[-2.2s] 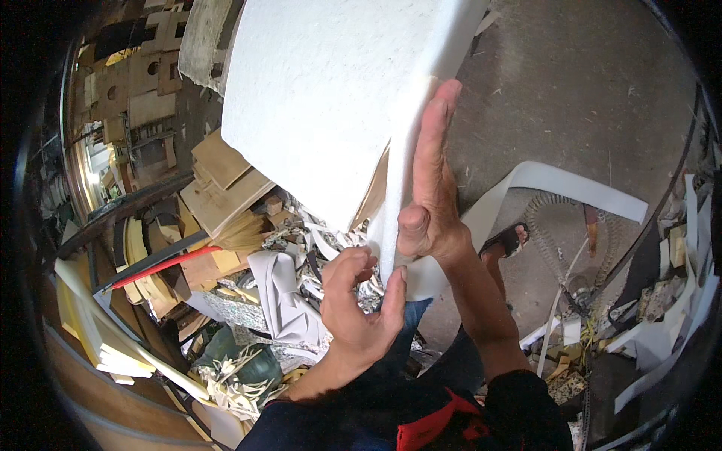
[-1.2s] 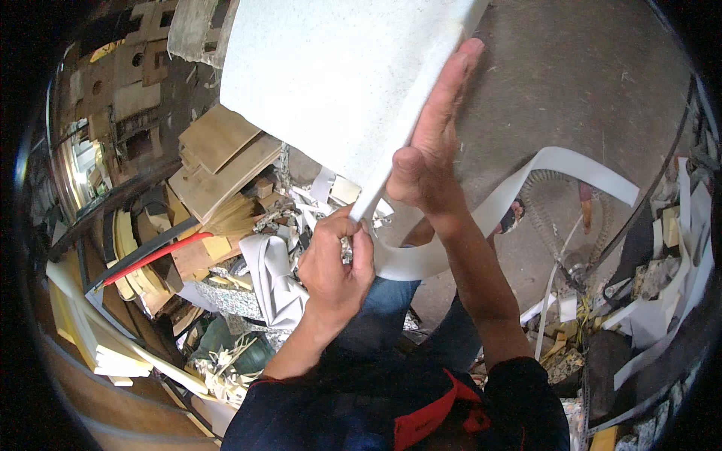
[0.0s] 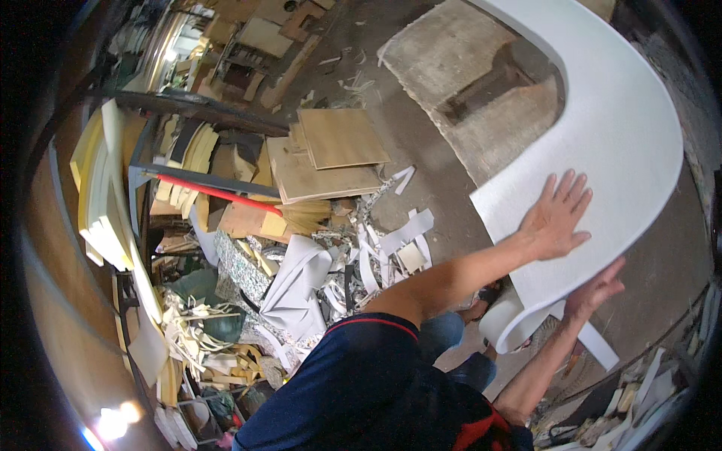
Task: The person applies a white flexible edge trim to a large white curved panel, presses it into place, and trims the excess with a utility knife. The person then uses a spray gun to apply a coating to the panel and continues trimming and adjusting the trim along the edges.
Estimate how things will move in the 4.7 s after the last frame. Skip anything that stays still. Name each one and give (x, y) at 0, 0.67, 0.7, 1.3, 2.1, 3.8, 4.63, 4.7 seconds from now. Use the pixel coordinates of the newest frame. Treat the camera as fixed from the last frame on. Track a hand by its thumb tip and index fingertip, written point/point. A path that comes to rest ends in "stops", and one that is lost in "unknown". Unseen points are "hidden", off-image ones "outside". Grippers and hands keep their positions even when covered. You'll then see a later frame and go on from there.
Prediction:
white foam trim strip: (505, 321) (505, 321) (505, 321) (505, 321) (505, 321) (505, 321) (505, 321) (492, 333)
left hand: (588, 236)/(588, 188) (589, 237)/(587, 190) (588, 239)/(587, 192) (575, 221)/(579, 179) (568, 185)/(569, 150) (410, 327)/(400, 317) (503, 287)/(507, 296) (503, 293)/(509, 302)
right hand: (626, 289)/(620, 255) (639, 265)/(622, 239) (638, 267)/(622, 240) (582, 300)/(573, 270) (532, 259)/(539, 269) (459, 443)/(459, 445) outside outside

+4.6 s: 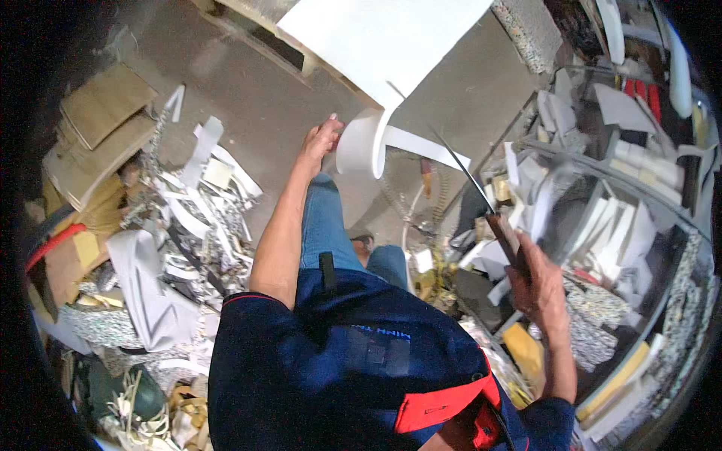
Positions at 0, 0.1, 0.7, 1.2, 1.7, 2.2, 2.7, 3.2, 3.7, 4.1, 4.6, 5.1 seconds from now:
white foam trim strip: (361, 144) (365, 146) (384, 162) (384, 170) (384, 166) (377, 165) (390, 179) (535, 256) (636, 195) (508, 137) (507, 242) (517, 259)
long knife with wooden handle: (494, 216) (493, 206) (413, 96) (395, 88) (384, 87) (395, 94) (544, 208) (543, 255) (619, 295) (507, 294) (400, 322) (446, 293)
left hand: (335, 117)/(340, 129) (339, 120)/(346, 131) (355, 128)/(363, 136) (354, 127)/(364, 138) (356, 129)/(364, 140) (355, 129)/(363, 140) (376, 170)/(383, 171) (541, 262)/(538, 252) (499, 233)/(510, 210) (486, 159)/(477, 158) (510, 276)/(511, 269) (429, 216)/(420, 203)
right hand: (516, 271)/(521, 238) (521, 263)/(523, 217) (499, 125)/(444, 83) (456, 94)/(416, 76) (439, 90)/(401, 78) (463, 102)/(419, 87) (559, 263)/(566, 240) (514, 284)/(513, 273) (604, 301)/(595, 297) (497, 305)/(491, 304) (398, 327)/(390, 330) (433, 307)/(431, 305)

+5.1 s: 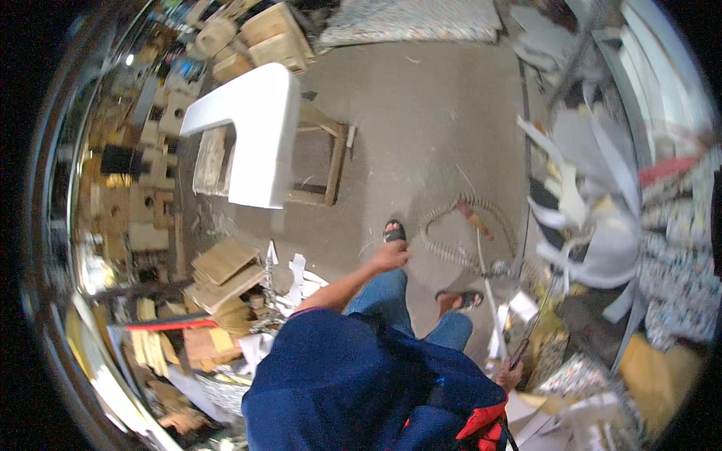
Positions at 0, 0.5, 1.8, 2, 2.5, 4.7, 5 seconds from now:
large white curved panel: (259, 113) (254, 110) (265, 103) (261, 111) (265, 115) (211, 95) (209, 98)
long knife with wooden handle: (527, 338) (494, 186) (371, 27) (347, 24) hidden (216, 83) (202, 81)
left hand: (411, 257)/(407, 250) (251, 198)/(254, 200) (274, 192)/(284, 195) (273, 187)/(285, 192) (282, 166)/(299, 177) (200, 111)/(216, 119) (213, 110)/(229, 117)
right hand: (506, 360)/(511, 359) (482, 202)/(498, 203) (374, 26)/(376, 23) (357, 22)/(360, 22) (288, 38)/(294, 38) (209, 88)/(211, 96) (201, 82)/(201, 89)

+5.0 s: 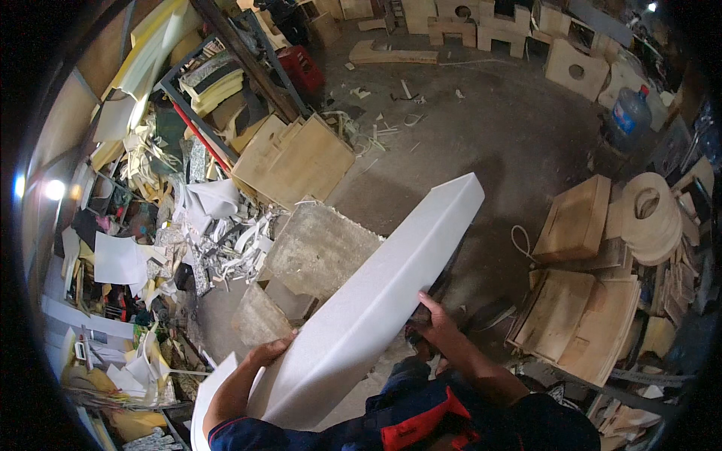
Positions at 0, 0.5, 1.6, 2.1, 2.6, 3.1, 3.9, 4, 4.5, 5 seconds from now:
large white curved panel: (350, 327) (366, 319) (273, 295) (249, 293) (272, 275) (274, 303) (310, 309) stops
long knife with wooden handle: (426, 307) (428, 271) (370, 204) (271, 189) (266, 200) (269, 218) (311, 276) (313, 274) (313, 273) (314, 265)
left hand: (307, 335)/(304, 342) (314, 337)/(315, 350) (249, 241)/(239, 252) (252, 264)/(239, 263) (250, 313)/(260, 299) (251, 331)/(268, 321) (266, 335)/(258, 337) (267, 328)/(261, 329) (279, 318)/(277, 318) (283, 335)/(266, 343)
right hand: (410, 313)/(406, 298) (411, 284)/(403, 280) (364, 245)/(377, 233) (282, 220)/(298, 216) (278, 236)/(287, 209) (289, 248)/(293, 219) (324, 296)/(332, 286) (327, 296)/(335, 285) (328, 291)/(335, 281) (330, 284)/(339, 275)

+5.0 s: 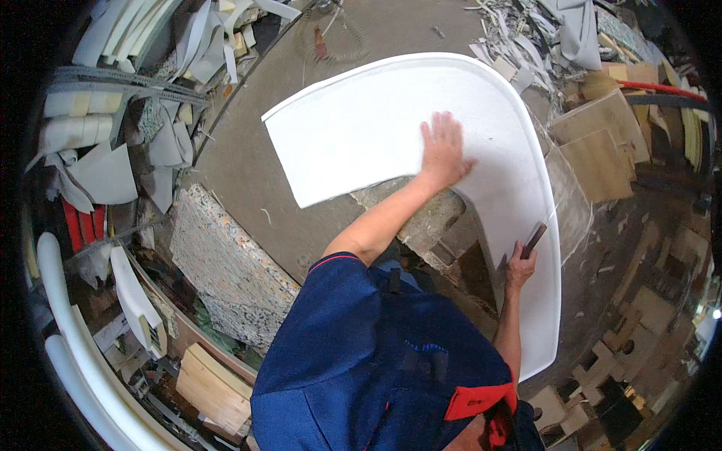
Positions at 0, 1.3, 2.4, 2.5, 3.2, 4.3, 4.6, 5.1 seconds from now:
long knife with wooden handle: (541, 229) (496, 298) (478, 377) (478, 378) (485, 390) (499, 377) (530, 343) (530, 331)
left hand: (476, 167)/(464, 132) (465, 138)/(456, 103) (504, 344)/(519, 339) (503, 344)/(519, 339) (503, 366)/(510, 365) (497, 388)/(490, 386) (527, 350)/(521, 350) (528, 337)/(525, 337)
right hand: (518, 241)/(522, 251) (477, 317)/(491, 319) (461, 388)/(469, 389) (461, 388)/(468, 389) (468, 400)/(484, 397) (479, 395)/(496, 390) (521, 398)/(519, 379) (524, 389)/(519, 364)

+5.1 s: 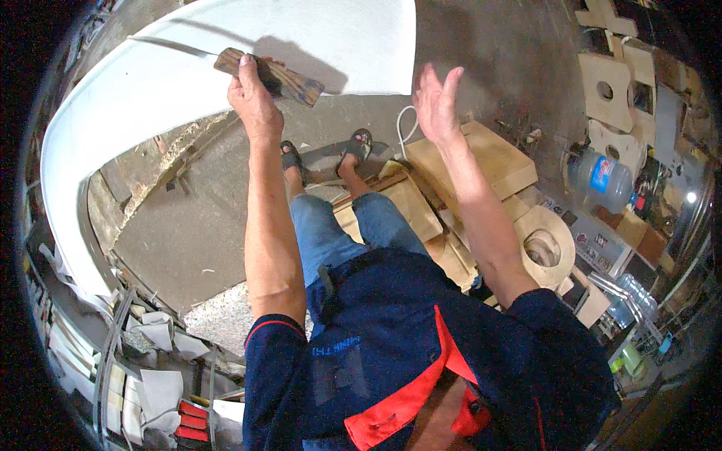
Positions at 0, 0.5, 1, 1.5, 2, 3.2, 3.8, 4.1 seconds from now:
long knife with wooden handle: (226, 60) (230, 57) (315, 133) (428, 147) (417, 155) (421, 126) (450, 100) (450, 70)
left hand: (243, 60)/(264, 59) (249, 56)/(268, 60) (329, 135)/(342, 157) (343, 96)/(333, 54) (354, 98)/(339, 66) (409, 93)/(397, 89) stops
right hand: (451, 72)/(405, 63) (437, 7)/(386, 12) (392, 178)/(404, 137) (431, 182)/(445, 158) (420, 190)/(433, 169) (428, 164)/(440, 143) (460, 130)/(469, 107) (473, 102)/(476, 78)

